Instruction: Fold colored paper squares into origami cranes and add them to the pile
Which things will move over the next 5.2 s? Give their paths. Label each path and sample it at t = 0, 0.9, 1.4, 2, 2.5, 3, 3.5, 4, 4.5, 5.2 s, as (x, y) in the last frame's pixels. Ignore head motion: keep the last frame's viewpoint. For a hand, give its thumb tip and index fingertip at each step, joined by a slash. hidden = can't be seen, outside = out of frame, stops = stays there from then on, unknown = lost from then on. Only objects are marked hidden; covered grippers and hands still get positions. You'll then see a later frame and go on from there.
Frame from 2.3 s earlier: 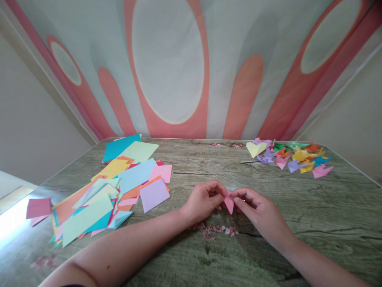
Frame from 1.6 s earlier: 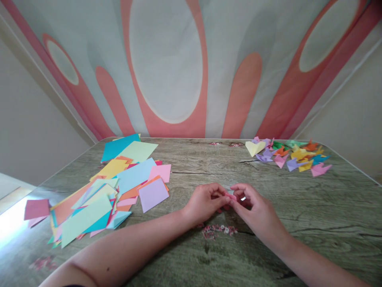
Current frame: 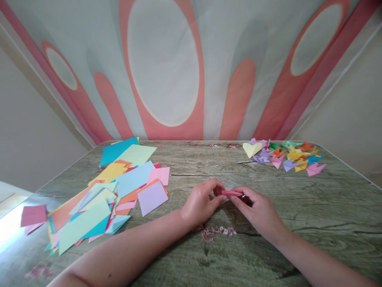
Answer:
pink partly folded origami paper: (231, 194) (228, 194) (226, 191) (227, 197) (228, 212) (231, 211) (229, 210) (226, 204) stops
left hand: (226, 198)/(224, 190) (222, 195)/(223, 193) (229, 196)/(226, 196) (231, 200)/(232, 203) (229, 208)/(230, 221) (228, 227)/(234, 218) (222, 240)/(232, 218) (223, 239)/(228, 216) (215, 235)/(227, 214) (218, 234)/(225, 221)
right hand: (233, 197)/(229, 196) (229, 201)/(226, 198) (233, 196)/(228, 199) (232, 198)/(233, 200) (228, 202)/(227, 199) (232, 200)/(231, 204) (237, 207)/(226, 204) (242, 215)/(225, 207) (246, 213)/(224, 204) (237, 202)/(227, 197)

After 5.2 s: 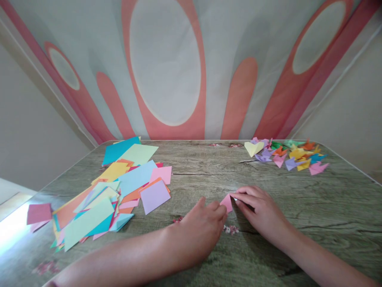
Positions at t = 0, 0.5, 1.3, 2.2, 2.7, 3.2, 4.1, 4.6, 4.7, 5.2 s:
left hand: (221, 232)/(228, 219) (219, 229)/(230, 214) (215, 226)/(231, 214) (224, 214)/(220, 217) (228, 218)/(227, 212) (233, 199)/(228, 200) (232, 230)/(238, 219) (232, 232)/(233, 222) (232, 232)/(232, 223) (228, 242)/(232, 228)
right hand: (239, 201)/(229, 196) (231, 210)/(228, 210) (241, 217)/(229, 214) (243, 206)/(231, 210) (241, 205)/(228, 208) (234, 203)/(231, 200) (237, 199)/(232, 188) (238, 200)/(232, 192) (237, 201)/(232, 194) (235, 205)/(228, 204)

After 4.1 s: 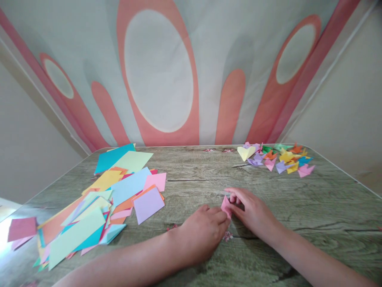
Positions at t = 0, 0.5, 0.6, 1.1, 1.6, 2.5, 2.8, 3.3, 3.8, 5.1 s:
pink partly folded origami paper: (226, 206) (226, 206) (226, 205) (225, 207) (227, 213) (227, 213) (227, 214) (226, 214) (224, 215) (219, 209)
left hand: (226, 237)/(232, 225) (226, 238)/(227, 228) (226, 238)/(226, 229) (222, 249)/(227, 234) (218, 228)/(225, 218) (212, 231)/(229, 220) stops
right hand: (231, 204)/(226, 193) (232, 205)/(227, 197) (231, 206)/(226, 199) (230, 211)/(223, 210) (232, 214)/(222, 216) (237, 215)/(225, 221) (240, 215)/(225, 223) (242, 211)/(227, 220) (237, 210)/(229, 216) (226, 209)/(226, 212)

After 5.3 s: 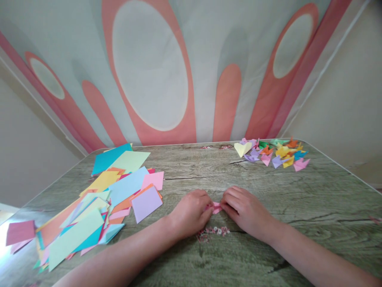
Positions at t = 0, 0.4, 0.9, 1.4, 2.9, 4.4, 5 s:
left hand: (216, 208)/(211, 213) (215, 205)/(208, 209) (213, 207)/(204, 208) (205, 206)/(200, 210) (213, 212)/(214, 207) (223, 205)/(217, 202) (223, 200)/(216, 204)
right hand: (223, 205)/(226, 209) (222, 204)/(226, 208) (222, 205)/(226, 207) (221, 219)/(211, 210) (228, 206)/(218, 204) (221, 203)/(223, 208) (222, 201)/(222, 209)

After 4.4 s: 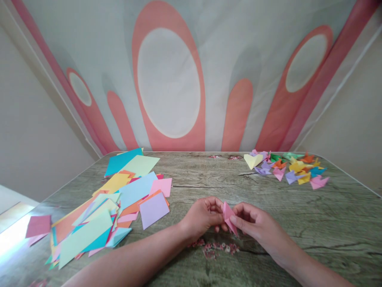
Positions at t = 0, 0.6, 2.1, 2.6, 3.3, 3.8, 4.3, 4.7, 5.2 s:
pink partly folded origami paper: (229, 217) (228, 216) (237, 212) (236, 220) (238, 226) (229, 214) (231, 218) (230, 219) (231, 224)
left hand: (233, 220)/(227, 215) (233, 214)/(226, 217) (235, 216)/(230, 217) (238, 220)/(234, 223) (240, 225)/(234, 229) (232, 212)/(228, 218) (235, 216)/(232, 222) (233, 217)/(229, 221) (235, 222)/(229, 227)
right hand: (231, 217)/(233, 222) (232, 215)/(232, 223) (233, 213)/(233, 213) (233, 214)/(235, 221) (236, 209)/(238, 220) (231, 218)/(232, 227) (230, 221)/(234, 234) (236, 212)/(234, 219) (234, 218)/(232, 219)

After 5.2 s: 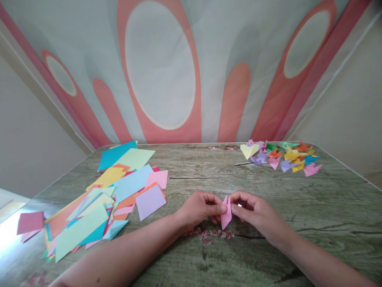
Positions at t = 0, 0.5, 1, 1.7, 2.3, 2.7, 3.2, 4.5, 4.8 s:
pink partly folded origami paper: (226, 212) (226, 216) (225, 215) (224, 221) (222, 217) (223, 206) (227, 203) (231, 207) (231, 208)
left hand: (230, 210)/(225, 215) (231, 213)/(225, 216) (229, 210)/(228, 213) (230, 216)/(229, 217) (230, 213)/(228, 216) (227, 202)/(223, 201) (227, 201)/(222, 196) (230, 203)/(226, 202) (228, 202)/(225, 202)
right hand: (229, 206)/(227, 207) (229, 207)/(228, 207) (230, 206)/(230, 209) (230, 208)/(231, 212) (230, 205)/(230, 209) (229, 204)/(226, 205) (230, 204)/(229, 210) (233, 199)/(229, 202) (233, 200)/(229, 203)

